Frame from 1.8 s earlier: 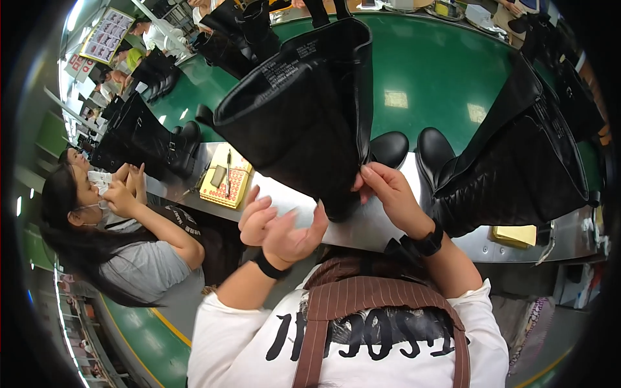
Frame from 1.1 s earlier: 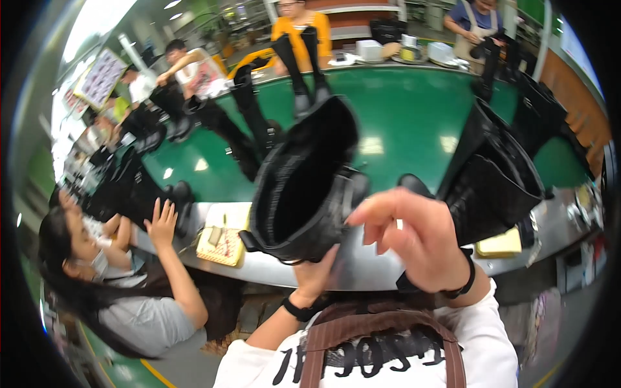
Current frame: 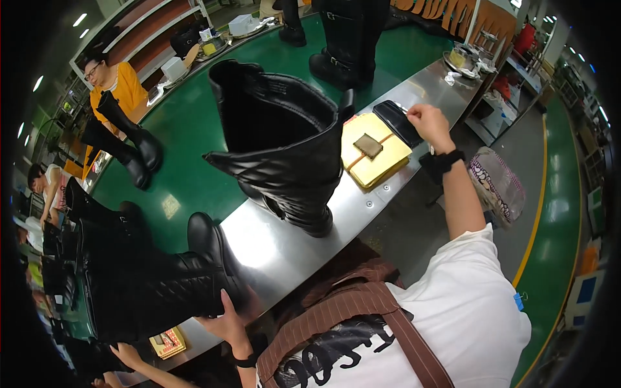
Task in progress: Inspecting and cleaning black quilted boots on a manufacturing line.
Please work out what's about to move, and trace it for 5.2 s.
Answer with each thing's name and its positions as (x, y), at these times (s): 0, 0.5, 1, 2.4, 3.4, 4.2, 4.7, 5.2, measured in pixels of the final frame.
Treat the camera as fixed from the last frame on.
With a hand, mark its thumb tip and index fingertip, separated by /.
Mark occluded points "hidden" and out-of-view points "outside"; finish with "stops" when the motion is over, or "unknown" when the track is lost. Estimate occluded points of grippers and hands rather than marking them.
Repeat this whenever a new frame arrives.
black quilted tall boot: (153, 281) (159, 292) (142, 302) (134, 253) (146, 259) (124, 264) (146, 292) (146, 292)
metal thread snips: hidden (407, 110) (468, 35) (95, 224) (89, 240) (84, 185) (413, 86) (383, 110)
left hand: (221, 292)/(193, 294) (230, 294)/(202, 294) (184, 336)/(139, 354) (161, 297)/(139, 290) (171, 293)/(158, 290) (144, 288)/(133, 292) (208, 357)/(181, 362) (258, 212)/(173, 158)
right hand: (413, 113)/(414, 112) (410, 113)/(418, 112) (461, 50)/(455, 39) (96, 233)/(87, 208) (97, 253)/(84, 237) (90, 188)/(71, 166) (411, 93)/(415, 78) (385, 115)/(386, 108)

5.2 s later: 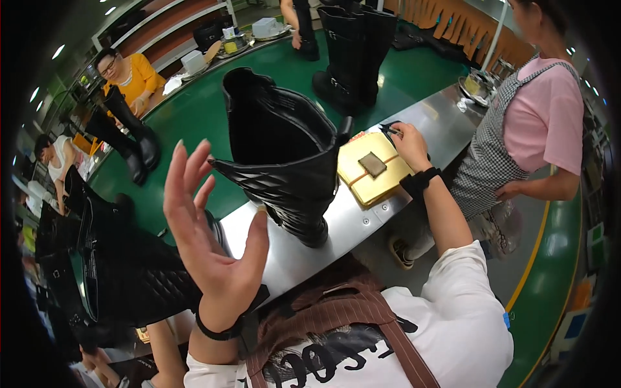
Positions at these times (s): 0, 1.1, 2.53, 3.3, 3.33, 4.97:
black quilted tall boot: (286, 160) (323, 189) (343, 138) (328, 136) (317, 138) (287, 145)
left hand: (254, 216)/(180, 156) (243, 162)/(198, 132) (293, 234)/(297, 245) (269, 215)/(281, 239) (268, 212)/(283, 236) (273, 206)/(296, 231)
right hand: (393, 136)/(394, 129) (383, 234)/(393, 243) (306, 247)/(302, 223) (307, 241)/(301, 212) (307, 244)/(298, 211) (311, 207)/(332, 138)

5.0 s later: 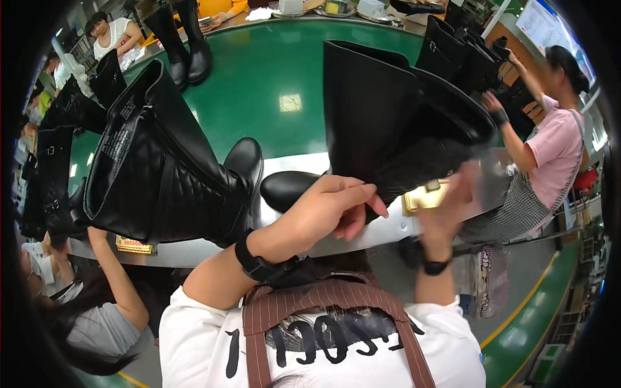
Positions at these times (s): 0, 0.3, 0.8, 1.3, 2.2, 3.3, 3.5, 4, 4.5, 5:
black quilted tall boot: (170, 179) (170, 179) (170, 179) (170, 179) (170, 179) (170, 179) (175, 207) (193, 136) (208, 133) (204, 133)
black quilted tall boot: (388, 131) (382, 132) (384, 155) (390, 151) (408, 146) (396, 163) (399, 168) (374, 131) (342, 128) (347, 127)
left hand: (376, 183)/(381, 216) (378, 182)/(384, 212) (383, 195)/(389, 226) (385, 195)/(391, 226) (427, 169)/(423, 216) (246, 279)/(230, 271) (249, 247)/(233, 230) (238, 156)/(236, 140) (238, 152)/(249, 145) (238, 156)/(252, 148)
right hand: (405, 200)/(449, 152) (429, 145)/(440, 97) (430, 150)/(424, 95) (432, 160)/(452, 96) (448, 159)/(449, 92) (367, 245)/(369, 213) (364, 242)/(367, 212) (368, 149)/(351, 143) (335, 140)/(319, 134) (338, 144)/(322, 137)

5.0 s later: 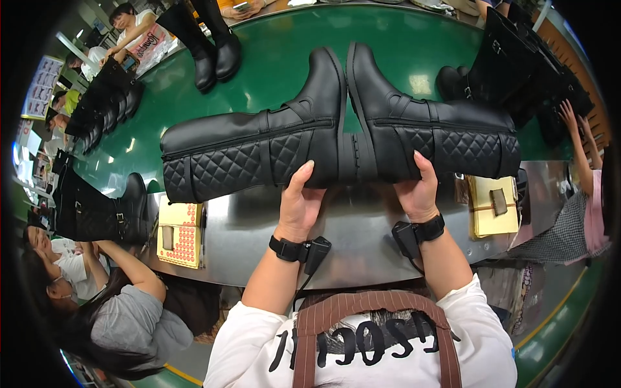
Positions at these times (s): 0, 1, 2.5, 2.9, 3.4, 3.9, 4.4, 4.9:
black quilted tall boot: (267, 145) (284, 164) (301, 66) (297, 68) (313, 68) stops
black quilted tall boot: (429, 136) (375, 208) (375, 67) (387, 64) stops
left hand: (305, 164)/(320, 153) (348, 188)/(354, 178) (281, 149)/(309, 132) (278, 150)/(305, 133) (287, 150)/(315, 134) unknown
right hand: (419, 154)/(400, 144) (428, 144)/(400, 134) (422, 145)/(393, 136) (426, 142)/(402, 130) (423, 141)/(399, 133) (424, 139)/(399, 130) (422, 142)/(396, 132) (420, 142)/(392, 134)

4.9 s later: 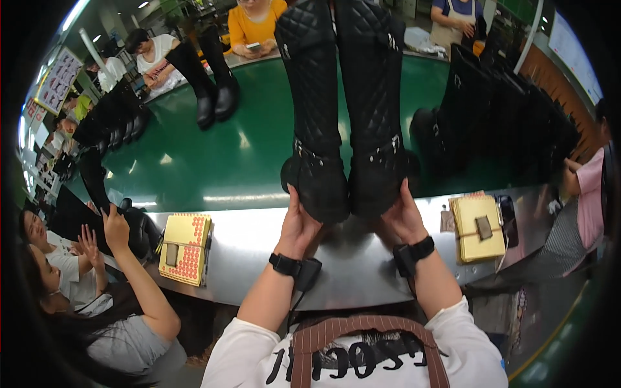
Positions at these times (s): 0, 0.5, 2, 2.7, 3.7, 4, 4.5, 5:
black quilted tall boot: (315, 116) (290, 130) (287, 128) (282, 128) (284, 124) (286, 126) (280, 126) (270, 127)
black quilted tall boot: (376, 112) (348, 135) (340, 125) (340, 126) (342, 130) (337, 125) (333, 124) (323, 122)
brown rubber cleaning block: (483, 228) (483, 228) (484, 222) (386, 193) (393, 202) (385, 197) (389, 192) (381, 179)
left hand: (290, 186)/(316, 177) (299, 195)/(327, 191) (290, 191)/(315, 184) (287, 189)/(316, 182) (288, 187)/(315, 179) (288, 188)/(313, 179) (288, 188)/(313, 180) (284, 189)/(307, 180)
right hand: (404, 179)/(380, 173) (374, 193)/(381, 225) (474, 222)/(488, 218) (372, 197)/(379, 185) (381, 199)/(388, 186) (374, 193)/(381, 183) (376, 191)/(383, 178) (374, 185)/(381, 174)

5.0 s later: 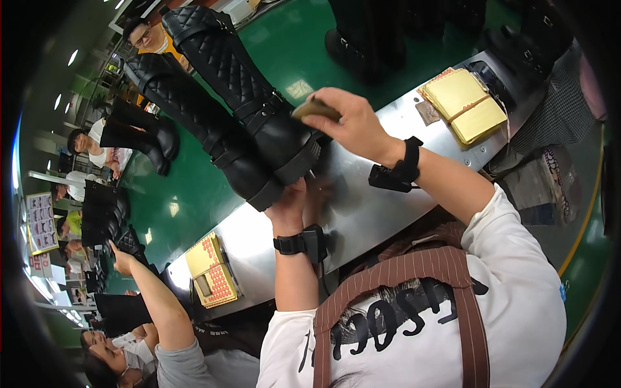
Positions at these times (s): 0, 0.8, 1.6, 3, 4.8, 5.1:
black quilted tall boot: (206, 131) (212, 128) (218, 122) (252, 108) (216, 34) (222, 50)
black quilted tall boot: (247, 95) (254, 95) (249, 87) (299, 66) (212, 4) (239, 24)
brown rubber cleaning block: (315, 112) (395, 123) (377, 146) hidden hidden hidden
left hand: (250, 173)/(267, 152) (245, 177)/(262, 151) (244, 174)/(258, 147) (267, 160)/(289, 140) (277, 174)/(287, 165) (279, 180)/(290, 172)
right hand: (317, 121)/(319, 106) (391, 130)/(398, 121) (371, 154)/(379, 150) (331, 93)/(319, 91) (218, 41)/(238, 13) (253, 85)/(249, 59)

